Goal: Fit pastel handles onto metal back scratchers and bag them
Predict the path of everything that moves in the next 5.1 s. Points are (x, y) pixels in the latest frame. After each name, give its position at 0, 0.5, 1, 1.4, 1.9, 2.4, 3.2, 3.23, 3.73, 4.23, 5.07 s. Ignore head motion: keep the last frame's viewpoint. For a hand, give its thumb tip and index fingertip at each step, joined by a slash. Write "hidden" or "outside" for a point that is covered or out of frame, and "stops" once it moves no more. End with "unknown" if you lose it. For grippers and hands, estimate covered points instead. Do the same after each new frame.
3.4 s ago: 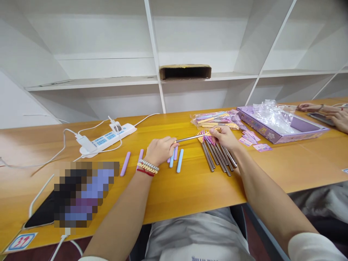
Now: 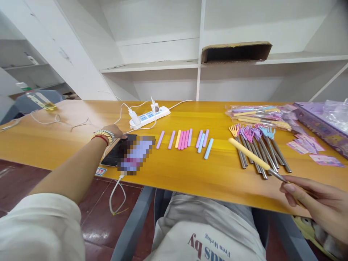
metal back scratcher with yellow claw: (278, 176) (278, 176) (277, 173) (236, 130) (236, 134) (236, 135) (223, 119) (221, 119) (224, 121) (227, 147) (205, 122)
yellow handle: (249, 154) (249, 153) (248, 151) (216, 127) (215, 134) (215, 135) (206, 127) (206, 127) (216, 133) (208, 124) (216, 141)
right hand: (287, 189)/(280, 182) (284, 188)/(280, 181) (283, 181)/(277, 177) (247, 135)/(249, 134) (242, 135)/(243, 135) (244, 135)/(244, 132) (287, 130)/(287, 130) (290, 133)/(291, 132) (293, 140)/(303, 146) (288, 141)/(298, 149) (294, 146)/(299, 150)

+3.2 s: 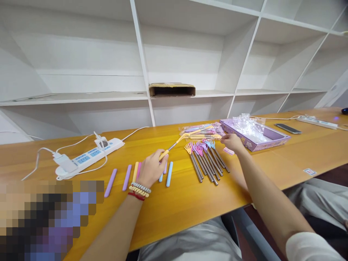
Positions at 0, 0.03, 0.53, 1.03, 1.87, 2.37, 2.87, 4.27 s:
metal back scratcher with yellow claw: (176, 144) (175, 144) (176, 146) (183, 170) (161, 150) (170, 150) (186, 156) (195, 150)
yellow handle: (163, 154) (163, 155) (172, 159) (163, 153) (174, 166) (176, 169) (175, 164) (182, 159)
left hand: (167, 155)/(167, 154) (168, 154)/(167, 155) (179, 161)/(178, 157) (167, 159)/(173, 157) (178, 160)/(169, 151) (179, 164)/(175, 154) (181, 164)/(183, 161) (180, 161)/(178, 162)
right hand: (221, 142)/(221, 141) (223, 143)/(224, 142) (227, 147)/(233, 149) (225, 149)/(232, 152) (228, 151)/(232, 153) (229, 150)/(232, 148) (192, 150)/(191, 141) (197, 152)/(195, 150)

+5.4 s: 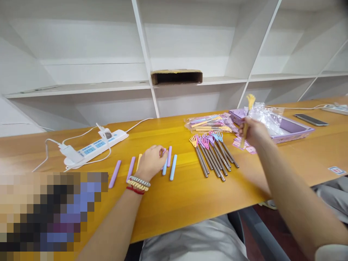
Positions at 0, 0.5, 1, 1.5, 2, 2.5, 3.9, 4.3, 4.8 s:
metal back scratcher with yellow claw: hidden hidden hidden (189, 154) (203, 141) (203, 142) (197, 137) (199, 133) (191, 133)
yellow handle: hidden hidden hidden hidden hidden (205, 166) (168, 144) (131, 143) (130, 140)
clear plastic bag: hidden hidden hidden (182, 135) (184, 146) (185, 153) (184, 171) stops
left hand: (167, 151)/(165, 154) (167, 150)/(165, 152) (172, 151)/(169, 154) (166, 147)/(168, 147) (177, 148)/(178, 147) (178, 149)/(170, 140) (165, 148)/(167, 145) (133, 145)/(133, 141) (129, 139)/(125, 140)

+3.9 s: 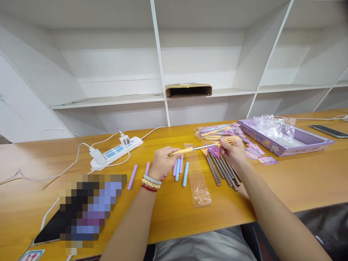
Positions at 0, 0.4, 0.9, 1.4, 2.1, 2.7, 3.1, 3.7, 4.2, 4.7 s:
metal back scratcher with yellow claw: (209, 146) (211, 142) (204, 142) (199, 149) (196, 143) (195, 149) (190, 141) (194, 140) (195, 142) (208, 144)
yellow handle: (182, 151) (150, 149) (149, 146) (179, 152) (116, 151) (170, 146) (148, 143) (136, 143) (153, 145) (186, 148)
left hand: (180, 154)/(181, 152) (151, 151)/(151, 147) (149, 145)/(145, 146) (176, 153)/(175, 151) (113, 147)/(107, 155) (168, 145)/(164, 145) (146, 139)/(144, 142) (132, 142)/(121, 140) (152, 143)/(142, 141) (186, 149)/(179, 149)
right hand: (222, 140)/(222, 142) (256, 131)/(260, 133) (244, 134)/(244, 137) (215, 144)/(213, 146) (269, 134)/(268, 136) (212, 147)/(212, 153) (232, 135)/(232, 144) (255, 131)/(252, 137) (237, 133)/(235, 142) (218, 141)/(213, 146)

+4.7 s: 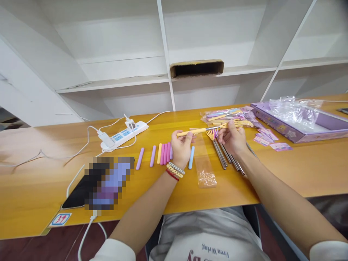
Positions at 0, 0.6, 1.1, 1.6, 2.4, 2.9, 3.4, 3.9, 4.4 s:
metal back scratcher with yellow claw: (216, 128) (252, 124) (252, 125) (248, 126) (243, 129) (227, 132) (234, 127) (214, 132) (210, 139)
yellow handle: (191, 132) (227, 130) (224, 126) (226, 133) (215, 135) (219, 143) (223, 150) (221, 155) hidden
clear plastic bag: (204, 161) (205, 159) (211, 172) (189, 127) (200, 146) (201, 152) (181, 128) (171, 148) (177, 148)
left hand: (192, 133)/(184, 132) (204, 175)/(210, 163) (211, 173)/(213, 176) (180, 134)/(179, 126) (196, 144)/(192, 155) (200, 150)/(199, 149) (207, 151)/(204, 149) (189, 132)/(191, 135) (184, 130)/(186, 134)
right hand: (227, 124)/(221, 130) (244, 114)/(236, 125) (234, 120)/(235, 125) (240, 122)/(236, 127) (231, 127)/(230, 131) (217, 150)/(212, 141) (219, 128)/(222, 130) (210, 135)/(209, 141) (212, 141)/(220, 149)

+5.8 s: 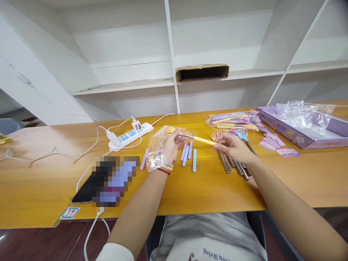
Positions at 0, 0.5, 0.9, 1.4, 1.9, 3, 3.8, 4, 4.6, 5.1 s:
metal back scratcher with yellow claw: (186, 136) (182, 136) (179, 133) (179, 127) (188, 127) (199, 129) (199, 139) (204, 142) (207, 147) (210, 152)
yellow handle: (205, 141) (201, 144) (197, 144) (191, 140) (199, 147) (203, 149) (199, 164) (200, 168) (200, 173) (201, 177)
clear plastic bag: (160, 145) (177, 134) (176, 132) (182, 132) (189, 133) (200, 136) (200, 152) (203, 156) (204, 157) (205, 166)
left hand: (182, 129)/(182, 132) (200, 139)/(200, 142) (198, 140)/(198, 143) (201, 144)/(202, 148) (204, 144)/(208, 153) (202, 138)/(199, 139) (205, 146)/(200, 146) (210, 151)/(204, 150) (214, 156)/(206, 154) (214, 159)/(209, 159)
right hand: (213, 147)/(214, 145) (206, 151)/(207, 148) (209, 152)/(209, 148) (206, 160)/(204, 151) (207, 153)/(209, 155) (205, 157)/(212, 156) (264, 135)/(273, 138) unknown

